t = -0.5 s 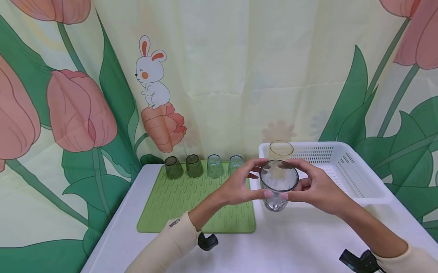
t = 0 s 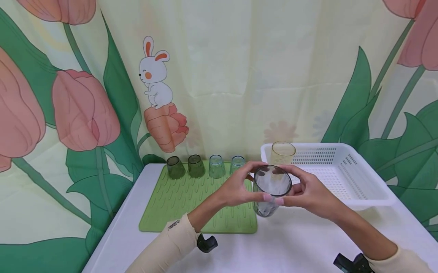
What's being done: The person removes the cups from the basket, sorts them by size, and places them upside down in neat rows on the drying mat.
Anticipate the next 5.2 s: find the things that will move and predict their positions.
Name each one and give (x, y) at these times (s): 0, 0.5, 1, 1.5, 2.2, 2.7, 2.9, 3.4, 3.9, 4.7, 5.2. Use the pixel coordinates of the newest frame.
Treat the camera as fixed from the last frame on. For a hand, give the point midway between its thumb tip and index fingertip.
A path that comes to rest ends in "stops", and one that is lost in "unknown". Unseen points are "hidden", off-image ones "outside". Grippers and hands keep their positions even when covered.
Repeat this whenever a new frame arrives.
tall gray transparent cup: (270, 190) (263, 189) (262, 188) (261, 184) (265, 184) (258, 183) (253, 184) (243, 184) (232, 180) (214, 177) (199, 176)
left hand: (272, 181) (266, 174) (264, 173) (252, 168) (247, 184) (244, 191) (244, 194) (231, 195) (202, 203) (163, 216) (159, 221)
right hand: (279, 184) (271, 190) (256, 211) (269, 205) (284, 185) (276, 177) (269, 175) (251, 173) (234, 170) (213, 167) (197, 166)

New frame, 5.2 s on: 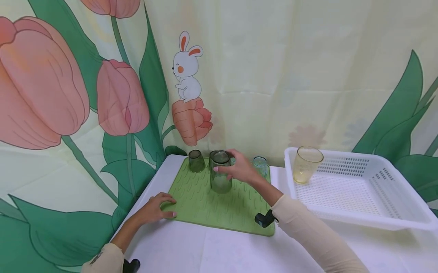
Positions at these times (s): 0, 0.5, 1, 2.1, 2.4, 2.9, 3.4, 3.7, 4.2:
tall gray transparent cup: (221, 171) (208, 171) (196, 173) (193, 173) stops
left hand: (177, 210) (178, 211) (178, 211) (178, 211) (177, 211) (177, 211) (184, 208) (196, 204) (217, 196)
right hand: (220, 161) (208, 161) (196, 163) (192, 164) (194, 164) (204, 167) (219, 178) (229, 186) (253, 191)

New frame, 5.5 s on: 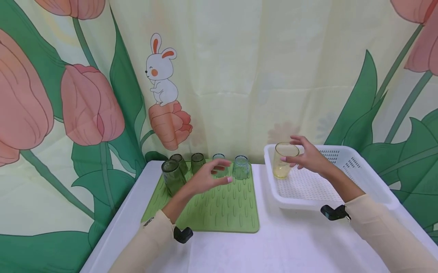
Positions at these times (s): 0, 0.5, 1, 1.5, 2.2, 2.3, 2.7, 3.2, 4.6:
tall yellow transparent cup: (284, 160) (284, 160) (284, 160) (285, 163) (287, 162) (286, 159) (278, 161) (269, 172) (262, 181)
left hand: (234, 172) (242, 166) (249, 166) (252, 164) (259, 161) (261, 159) (266, 154) (269, 163) (260, 167)
right hand: (290, 147) (291, 147) (292, 150) (292, 156) (291, 154) (291, 152) (283, 155) (273, 165) (263, 201)

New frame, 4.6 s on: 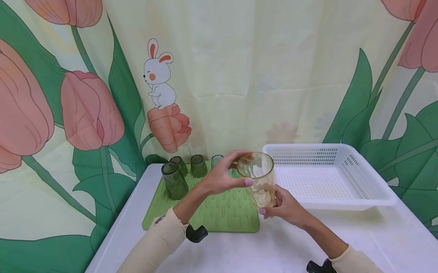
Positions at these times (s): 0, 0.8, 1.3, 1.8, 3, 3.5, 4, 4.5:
tall yellow transparent cup: (259, 180) (257, 183) (256, 183) (251, 182) (223, 172) (214, 174) (207, 177) (204, 178)
left hand: (256, 166) (242, 177) (239, 179) (234, 182) (197, 199) (180, 209) (169, 211) (168, 215)
right hand: (262, 200) (274, 191) (272, 187) (270, 181) (229, 163) (215, 166) (206, 168) (204, 169)

